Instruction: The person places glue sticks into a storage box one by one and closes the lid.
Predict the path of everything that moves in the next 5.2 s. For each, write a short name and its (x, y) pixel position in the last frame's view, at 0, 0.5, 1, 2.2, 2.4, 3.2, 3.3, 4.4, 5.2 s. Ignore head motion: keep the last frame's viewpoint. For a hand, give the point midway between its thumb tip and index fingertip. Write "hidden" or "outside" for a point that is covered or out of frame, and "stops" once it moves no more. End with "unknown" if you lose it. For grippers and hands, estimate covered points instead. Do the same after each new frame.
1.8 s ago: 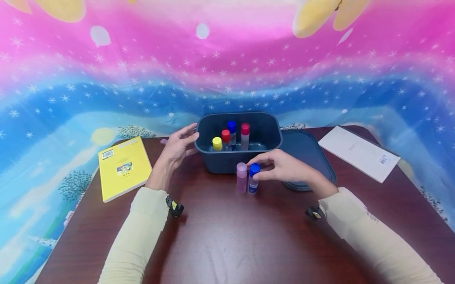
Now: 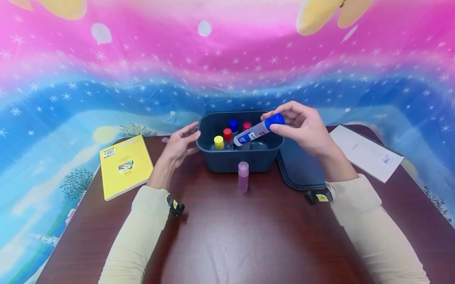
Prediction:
blue-capped glue stick: (259, 130) (252, 133) (249, 136) (240, 144) stops
right hand: (274, 121) (262, 122) (254, 126) (237, 137) (237, 138) (237, 139) (237, 139) (241, 146) (239, 170)

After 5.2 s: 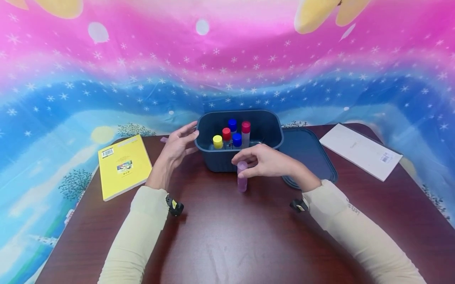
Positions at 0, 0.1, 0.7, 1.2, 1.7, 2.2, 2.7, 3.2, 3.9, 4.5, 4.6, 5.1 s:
translucent purple glue stick: (242, 177) (242, 177) (238, 171) (234, 160) (237, 148) (247, 135) (260, 130) (256, 135) (250, 141) stops
right hand: (238, 169) (238, 170) (239, 163) (243, 146) (250, 131) (265, 119) (270, 113) (256, 124) (248, 135) (248, 136) (247, 134) (261, 123)

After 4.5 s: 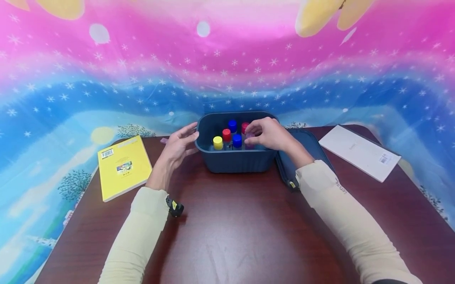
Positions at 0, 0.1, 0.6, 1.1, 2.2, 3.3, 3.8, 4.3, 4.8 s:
dark blue box lid: (307, 158) (307, 158) (307, 158) (307, 158) (307, 158) (305, 157) (308, 152) (317, 142) (320, 131)
right hand: (248, 137) (247, 135) (262, 124) (296, 122) (324, 143) (328, 152) (333, 146) (343, 136) (351, 130)

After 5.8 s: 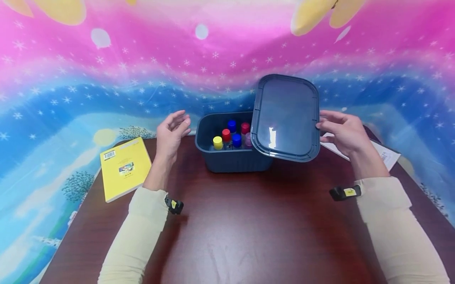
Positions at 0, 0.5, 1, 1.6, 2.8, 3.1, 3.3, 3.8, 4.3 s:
dark blue box lid: (286, 118) (266, 119) (259, 117) (259, 124) (250, 97) (247, 89) (248, 90) (253, 97) (259, 102)
left hand: (190, 115) (218, 124) (225, 129) (220, 133) (203, 115) (197, 108) (196, 106) (196, 108) (201, 114)
right hand: (320, 117) (302, 119) (294, 120) (303, 100) (303, 84) (303, 79) (303, 77) (308, 84) (310, 86)

